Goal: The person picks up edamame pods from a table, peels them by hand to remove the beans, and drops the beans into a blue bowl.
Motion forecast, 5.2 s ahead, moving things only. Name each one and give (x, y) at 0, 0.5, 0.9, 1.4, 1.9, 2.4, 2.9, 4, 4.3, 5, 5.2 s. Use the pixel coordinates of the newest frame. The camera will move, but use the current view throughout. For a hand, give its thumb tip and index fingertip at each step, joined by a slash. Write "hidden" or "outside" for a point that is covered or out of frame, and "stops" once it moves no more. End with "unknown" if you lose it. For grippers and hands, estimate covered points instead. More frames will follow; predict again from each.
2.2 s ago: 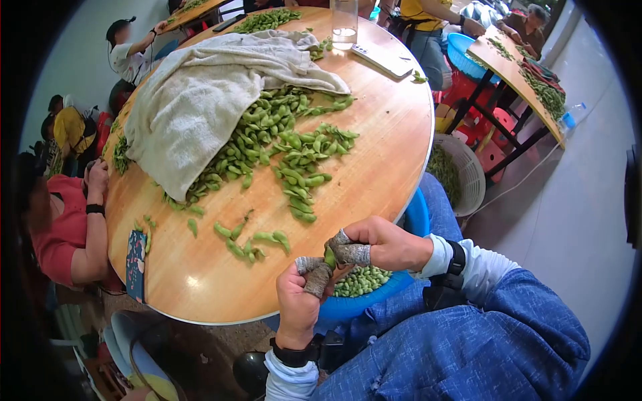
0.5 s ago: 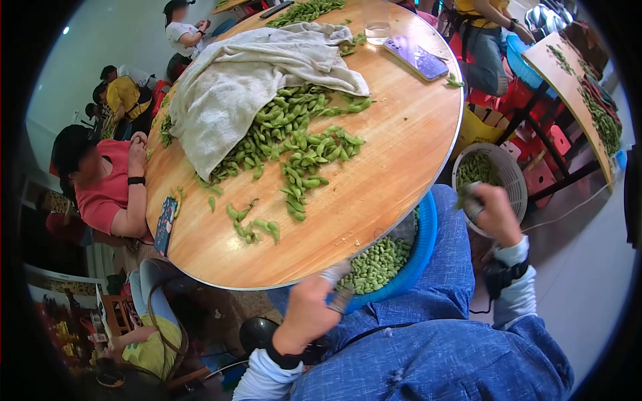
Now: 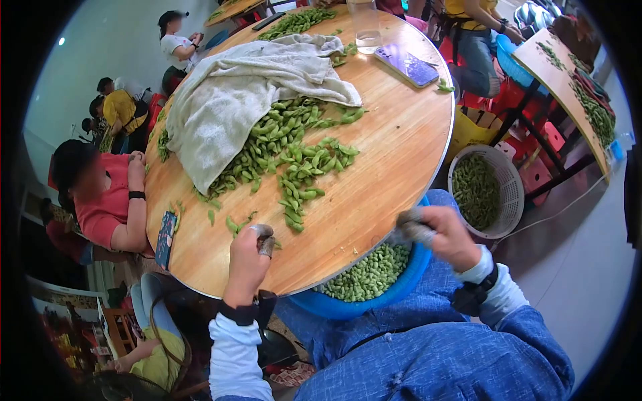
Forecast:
green edamame pod: (275, 244) (327, 263) (327, 257) (340, 258) (339, 260) (341, 268) (459, 193) hidden hidden hidden hidden
green edamame pod: (261, 240) (261, 240) (261, 240) (261, 240) (261, 240) (261, 240) (261, 240) (262, 225) (323, 263) (352, 285) (356, 292)
left hand: (268, 241)/(268, 229) (311, 266)/(308, 255) (320, 262)/(328, 268) (337, 270)/(338, 273) (346, 273)/(339, 265) (337, 273)/(340, 272) (337, 289)/(336, 277) (262, 234)/(259, 228) (317, 273)/(319, 264) (348, 293)/(348, 283) (355, 300)/(354, 288)
right hand: (406, 230)/(398, 225) (339, 253)/(328, 247) (349, 250)/(344, 235) (351, 262)/(346, 267) (350, 262)/(344, 264) (354, 274)/(349, 269) (461, 204)/(458, 200) (347, 254)/(340, 247) (342, 257)/(334, 256) (360, 277)/(356, 279) (363, 282)/(361, 285)

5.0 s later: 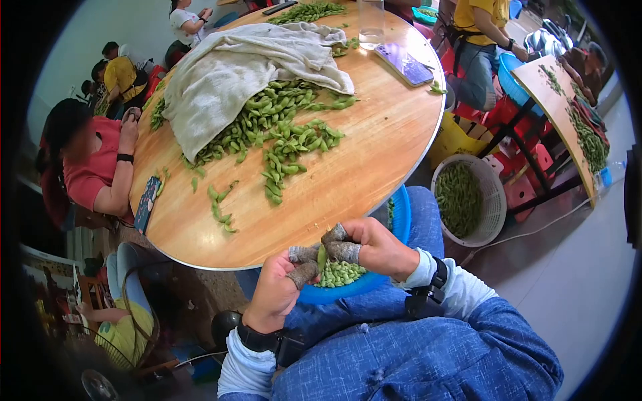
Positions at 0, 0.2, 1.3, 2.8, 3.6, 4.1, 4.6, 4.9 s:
green edamame pod: (322, 257) (325, 266) (311, 282) hidden (321, 262) (400, 208) hidden hidden
green edamame pod with stem: (222, 195) (222, 195) (222, 195) (222, 195) (222, 195) (222, 195) (226, 189) (238, 203)
left hand: (317, 263)/(319, 255) (323, 272)/(324, 261) (304, 293)/(316, 290) (317, 252)/(326, 251) (325, 268)/(330, 264) (323, 282)/(316, 257) (225, 199)/(221, 195) (235, 204)/(237, 201)
right hand: (330, 249)/(327, 252) (334, 256)/(331, 260) (321, 289)/(313, 287) (328, 261)/(329, 255) (338, 269)/(337, 263) (412, 214)/(408, 209) (421, 203)/(418, 198) (340, 232)/(333, 220)

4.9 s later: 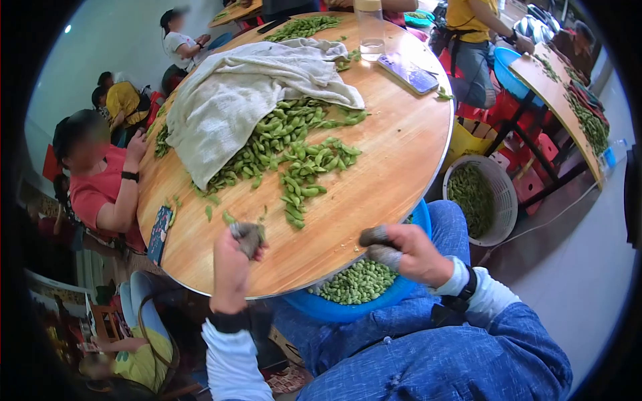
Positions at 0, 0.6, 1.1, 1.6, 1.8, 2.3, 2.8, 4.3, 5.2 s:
green edamame pod with stem: (260, 231) (340, 264) (343, 266) (344, 263) (346, 265) (345, 285) hidden hidden hidden
green edamame pod: (229, 218) (229, 218) (229, 218) (229, 218) (229, 218) (229, 218) hidden (338, 267) (347, 273)
left hand: (258, 233)/(259, 229) (334, 274)/(322, 255) (337, 274)/(327, 258) (339, 277)/(333, 267) (342, 280)/(336, 269) (352, 286)/(351, 275) (228, 241)/(230, 219) (342, 276)/(339, 265) (355, 280)/(347, 269)
right hand: (372, 252)/(363, 241) (347, 275)/(339, 275) (346, 275)/(339, 275) (349, 270)/(341, 267) (352, 273)/(343, 272) (361, 287)/(357, 279) (485, 200)/(481, 197) (356, 262)/(347, 252) (360, 266)/(356, 267)

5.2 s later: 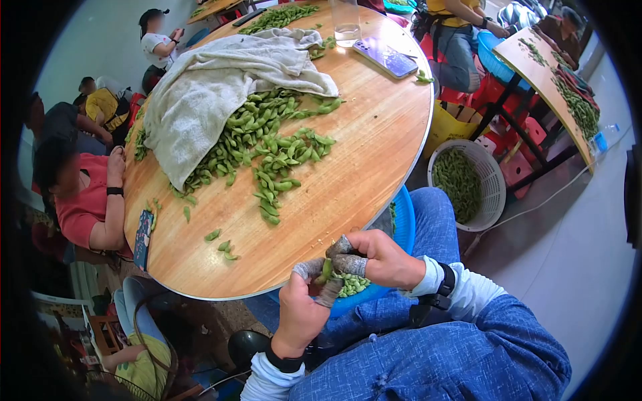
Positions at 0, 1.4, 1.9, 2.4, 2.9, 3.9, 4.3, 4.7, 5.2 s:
green edamame pod: (327, 269) (326, 272) (329, 271) (332, 262) (337, 253) (335, 260) (336, 257) (336, 258) (331, 261)
right hand: (335, 263)/(332, 264) (343, 276)/(336, 269) (354, 272)/(347, 268) (356, 275)/(344, 267) (347, 247)/(339, 252) (342, 264)/(336, 267) (341, 267)/(332, 269) (342, 270)/(329, 266) (336, 272)/(329, 269)

